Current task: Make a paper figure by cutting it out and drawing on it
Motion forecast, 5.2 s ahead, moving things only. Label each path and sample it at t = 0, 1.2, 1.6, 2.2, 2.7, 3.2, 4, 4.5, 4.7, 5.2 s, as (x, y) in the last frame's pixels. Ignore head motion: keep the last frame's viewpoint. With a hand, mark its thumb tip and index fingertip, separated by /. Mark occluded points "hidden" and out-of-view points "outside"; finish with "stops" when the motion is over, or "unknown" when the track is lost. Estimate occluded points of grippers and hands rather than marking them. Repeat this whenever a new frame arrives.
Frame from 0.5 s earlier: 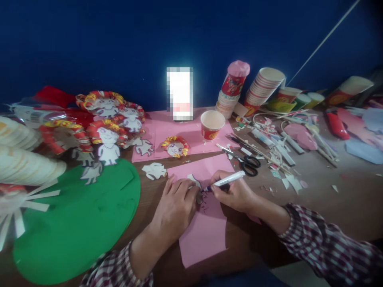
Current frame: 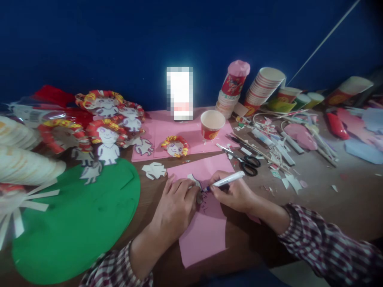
left hand: (192, 197)/(199, 189) (191, 198)/(198, 193) stops
right hand: (213, 188)/(213, 190) (214, 181)/(214, 181) (211, 182)/(210, 182) (207, 180)/(208, 182) (207, 180)/(208, 181) (207, 181)/(208, 182) (207, 182)/(208, 183) stops

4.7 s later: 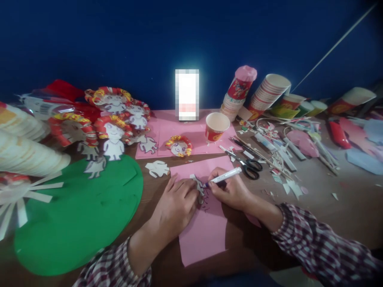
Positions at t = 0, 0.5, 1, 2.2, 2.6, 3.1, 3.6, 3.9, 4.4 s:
right hand: (211, 184)/(211, 185) (210, 186)/(212, 186) (211, 186)/(212, 187) (212, 175)/(211, 174) (210, 177)/(210, 179) (209, 180)/(209, 180) stops

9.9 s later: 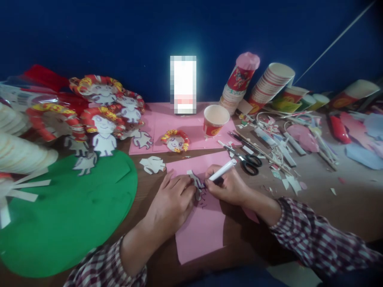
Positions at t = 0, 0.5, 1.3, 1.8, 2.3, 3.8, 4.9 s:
white acrylic marker with purple tip: (220, 173) (220, 173) (220, 172) (220, 172) (223, 168) (234, 183) (230, 197)
right hand: (206, 183)/(208, 183) (207, 184)/(208, 184) (208, 184)/(209, 184) (208, 184)/(209, 184) (211, 177)/(214, 179) (218, 189)/(218, 190) (211, 196)/(212, 197)

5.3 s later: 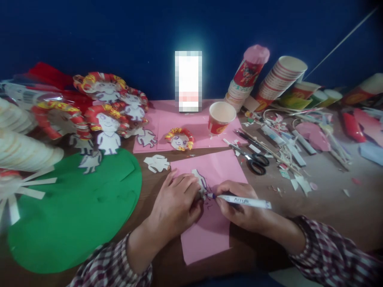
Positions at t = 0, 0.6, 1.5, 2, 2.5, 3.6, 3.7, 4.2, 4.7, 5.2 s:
white acrylic marker with purple tip: (239, 200) (237, 201) (236, 201) (237, 200) (239, 199) (240, 194) (239, 194) (240, 194) (242, 194) (236, 189)
right hand: (220, 197)/(217, 198) (216, 196)/(214, 196) (216, 198)/(214, 197) (218, 195)/(216, 195) (219, 194)/(217, 194) (222, 190)/(222, 193) (221, 191)/(221, 194) (222, 191)/(221, 195) (223, 192)/(222, 189) (219, 193)/(218, 193)

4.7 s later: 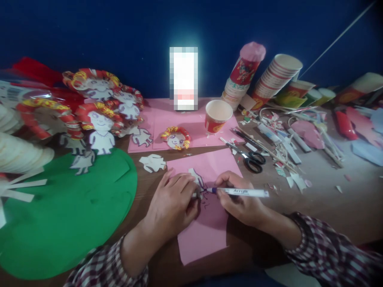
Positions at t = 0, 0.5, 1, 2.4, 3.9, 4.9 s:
white acrylic marker with purple tip: (238, 192) (233, 188) (230, 190) stops
left hand: (193, 198)/(199, 191) (194, 198)/(199, 190) (194, 197)/(198, 189) (193, 198)/(197, 190) (193, 198)/(198, 190) (188, 190)/(198, 190)
right hand: (219, 190)/(218, 188) (216, 191)/(215, 192) (214, 194)/(213, 194) (215, 195)/(215, 197) (216, 196)/(217, 198) (215, 197)/(210, 195)

